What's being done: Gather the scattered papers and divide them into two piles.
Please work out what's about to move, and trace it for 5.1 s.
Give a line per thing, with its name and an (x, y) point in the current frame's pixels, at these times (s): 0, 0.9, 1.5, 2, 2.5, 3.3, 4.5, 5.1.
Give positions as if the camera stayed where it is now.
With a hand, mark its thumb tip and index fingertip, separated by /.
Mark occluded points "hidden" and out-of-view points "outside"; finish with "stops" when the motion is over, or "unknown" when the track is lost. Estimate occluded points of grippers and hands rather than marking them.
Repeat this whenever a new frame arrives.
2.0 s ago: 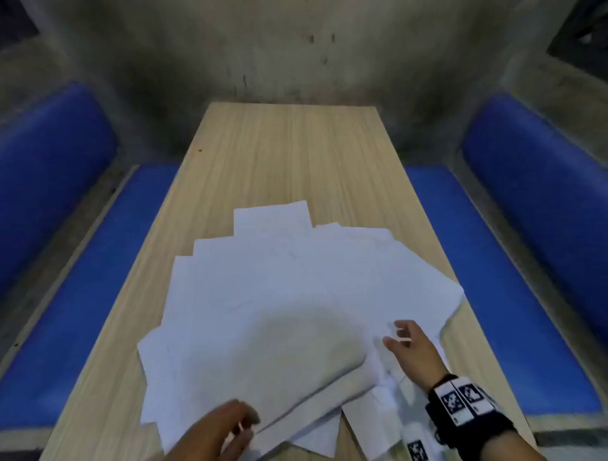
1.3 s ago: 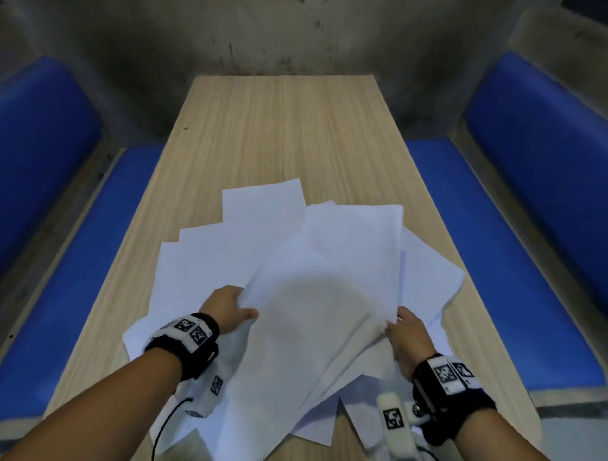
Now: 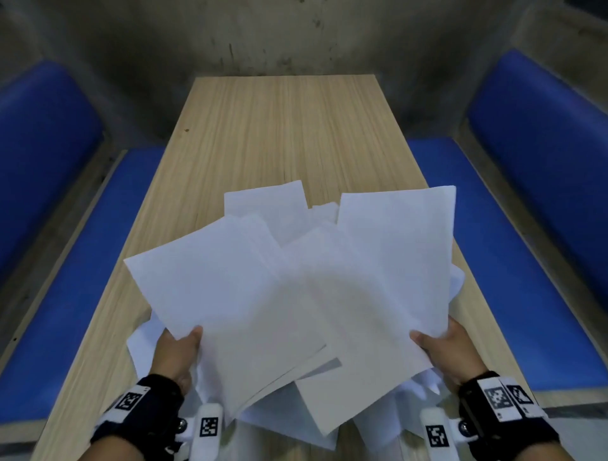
white paper sheets: (304, 309) (318, 336) (339, 326) (323, 327) (315, 319) (307, 328) (273, 277) (325, 304)
left hand: (197, 328)/(193, 317) (280, 327)/(283, 311) (311, 321)/(308, 302) (231, 325)/(201, 275) (211, 295)/(184, 277) (237, 331)/(233, 319) (169, 263)/(175, 237) (289, 318)/(287, 301)
right hand: (411, 331)/(411, 314) (369, 312)/(367, 297) (377, 329)/(377, 313) (398, 328)/(395, 319) (392, 329)/(390, 320) (393, 331)/(389, 317) (390, 325)/(383, 310) (370, 318)/(364, 305)

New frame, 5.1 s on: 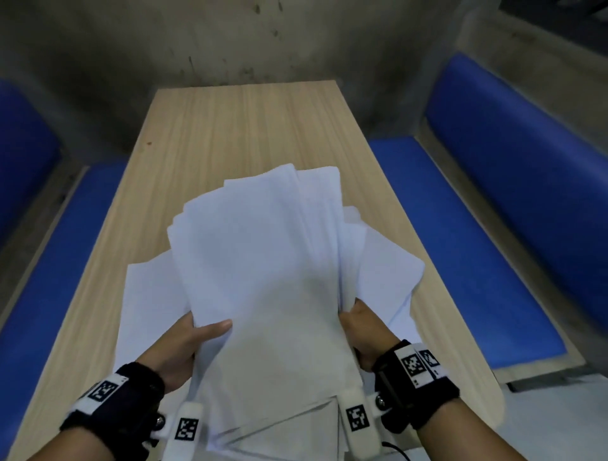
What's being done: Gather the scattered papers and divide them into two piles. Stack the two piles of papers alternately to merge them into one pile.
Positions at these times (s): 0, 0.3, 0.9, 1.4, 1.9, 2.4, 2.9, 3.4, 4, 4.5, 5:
white paper sheets: (271, 304) (210, 316) (204, 320) (192, 333) (184, 330) (156, 341) (191, 327) (233, 319) (228, 323) (226, 324) (230, 317)
left hand: (238, 324)/(238, 307) (172, 340)/(171, 333) (159, 353)/(163, 343) (145, 363)/(146, 346) (136, 368)/(140, 348) (113, 385)/(118, 367) (143, 370)/(145, 354) (159, 373)/(162, 360) (157, 375)/(161, 366) (158, 373)/(159, 364) (162, 373)/(165, 364)
right hand: (315, 311)/(308, 300) (356, 302)/(376, 307) (370, 290)/(380, 273) (363, 300)/(364, 291) (365, 295)/(359, 292) (345, 288)/(355, 276) (357, 284)/(366, 261) (369, 242)/(356, 235) (421, 187)/(415, 181) (403, 184)/(404, 169) (386, 218)/(386, 208)

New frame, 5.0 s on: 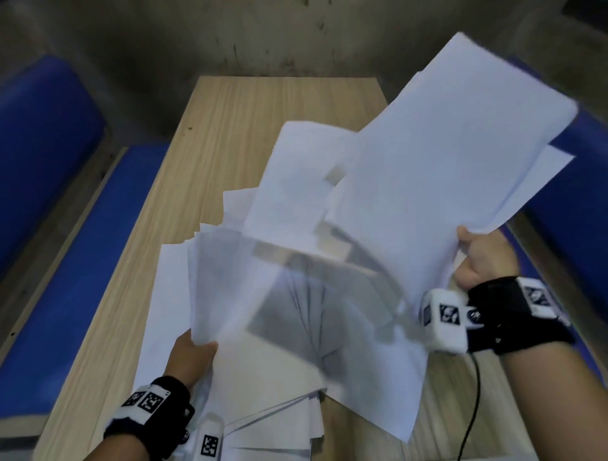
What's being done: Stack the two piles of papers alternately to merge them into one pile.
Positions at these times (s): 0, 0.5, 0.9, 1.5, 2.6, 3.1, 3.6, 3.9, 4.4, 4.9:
white paper sheets: (285, 304) (308, 306) (314, 311) (313, 294) (319, 306) (334, 310) (326, 311) (325, 307) (313, 293) (299, 299)
left hand: (213, 347)/(216, 338) (249, 318)/(261, 318) (247, 308)/(244, 310) (224, 298)/(217, 301) (219, 308)/(200, 307) (251, 269)/(228, 255) (217, 299)/(195, 300) (207, 288)/(205, 277) (107, 239)/(102, 231) (227, 328)/(224, 318)
right hand: (458, 229)/(457, 218) (376, 328)/(384, 305) (373, 328)/(378, 310) (409, 254)/(410, 238) (400, 325)/(405, 315) (401, 323)/(404, 312) (401, 324)/(404, 313) (401, 324)/(404, 313) (402, 324)/(403, 313) (381, 314)/(378, 305)

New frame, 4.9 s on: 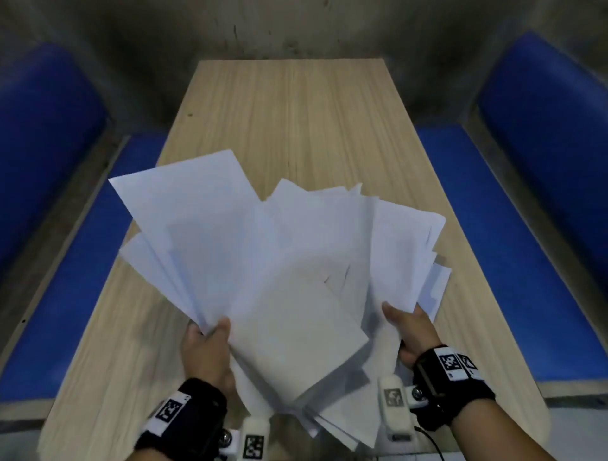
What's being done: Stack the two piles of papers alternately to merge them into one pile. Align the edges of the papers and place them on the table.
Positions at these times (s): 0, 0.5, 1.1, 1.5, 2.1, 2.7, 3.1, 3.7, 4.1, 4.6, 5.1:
white paper sheets: (299, 290) (305, 310) (312, 315) (319, 299) (236, 285) (312, 290) (310, 283) (297, 160) (292, 202) (290, 219) (293, 222)
left hand: (226, 319)/(223, 309) (231, 341)/(234, 330) (225, 327)/(234, 316) (248, 289)/(248, 286) (192, 299)/(194, 292) (266, 281)/(260, 274) (279, 280)/(270, 262) (257, 234)/(248, 243) (260, 237)/(246, 204) (254, 221)/(243, 192) (254, 177)/(127, 82)
right hand: (384, 305)/(381, 296) (380, 303)/(380, 301) (375, 306)/(374, 299) (374, 298)/(372, 289) (395, 297)/(422, 287) (360, 273)/(388, 257) (352, 285)/(352, 269) (336, 223)/(343, 203) (325, 233)/(338, 194) (335, 221)/(357, 184) (348, 228)/(353, 206)

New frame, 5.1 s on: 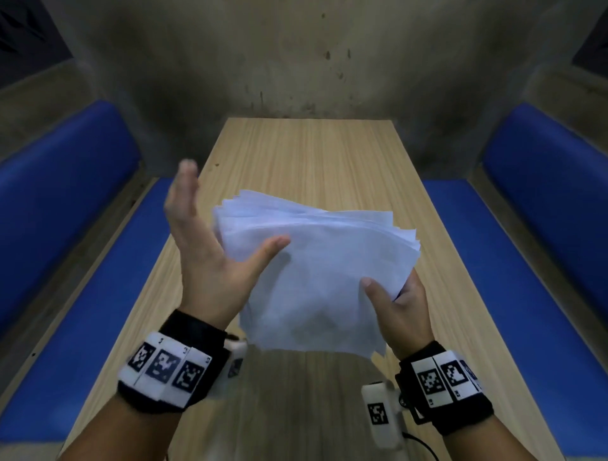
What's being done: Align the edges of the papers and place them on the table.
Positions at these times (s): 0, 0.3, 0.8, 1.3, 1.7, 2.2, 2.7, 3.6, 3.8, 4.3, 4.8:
white paper sheets: (318, 276) (326, 281) (314, 281) (315, 263) (306, 297) (301, 294) (301, 293) (305, 293) (315, 293) (340, 260) (318, 232)
left hand: (290, 238)/(198, 163) (319, 258)/(326, 207) (286, 228)/(295, 229) (233, 276)/(231, 253) (237, 315)/(206, 288) (224, 280)/(226, 260) (222, 276)/(227, 257) (252, 274)/(264, 251) (301, 273)/(312, 256) (293, 240)/(297, 236) (257, 255)/(248, 227)
right hand: (365, 281)/(371, 261) (369, 287)/(373, 257) (369, 285)/(421, 243) (388, 271)/(389, 256) (369, 309)/(393, 276) (385, 283)/(373, 255) (384, 280)/(383, 260) (380, 288)/(379, 276) (380, 290)/(379, 274) (379, 287)/(397, 275) (371, 247)/(375, 223)

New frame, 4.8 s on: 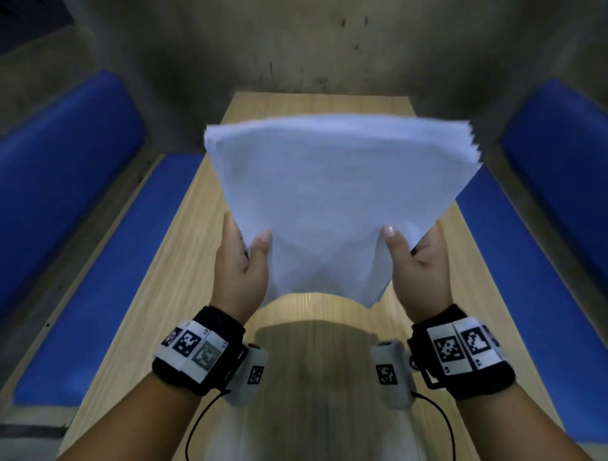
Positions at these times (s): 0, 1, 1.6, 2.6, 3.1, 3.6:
white paper sheets: (333, 209) (329, 249) (329, 253) (348, 253) (392, 304) (393, 306)
left hand: (267, 232)/(258, 202) (263, 244)/(273, 233) (270, 267)/(268, 237) (295, 277)/(293, 263) (348, 304)/(346, 300) (356, 303)/(341, 291)
right hand: (388, 226)/(393, 202) (389, 254)/(381, 234) (378, 268)/(377, 241) (398, 284)/(395, 265) (443, 309)/(443, 305) (445, 313)/(446, 307)

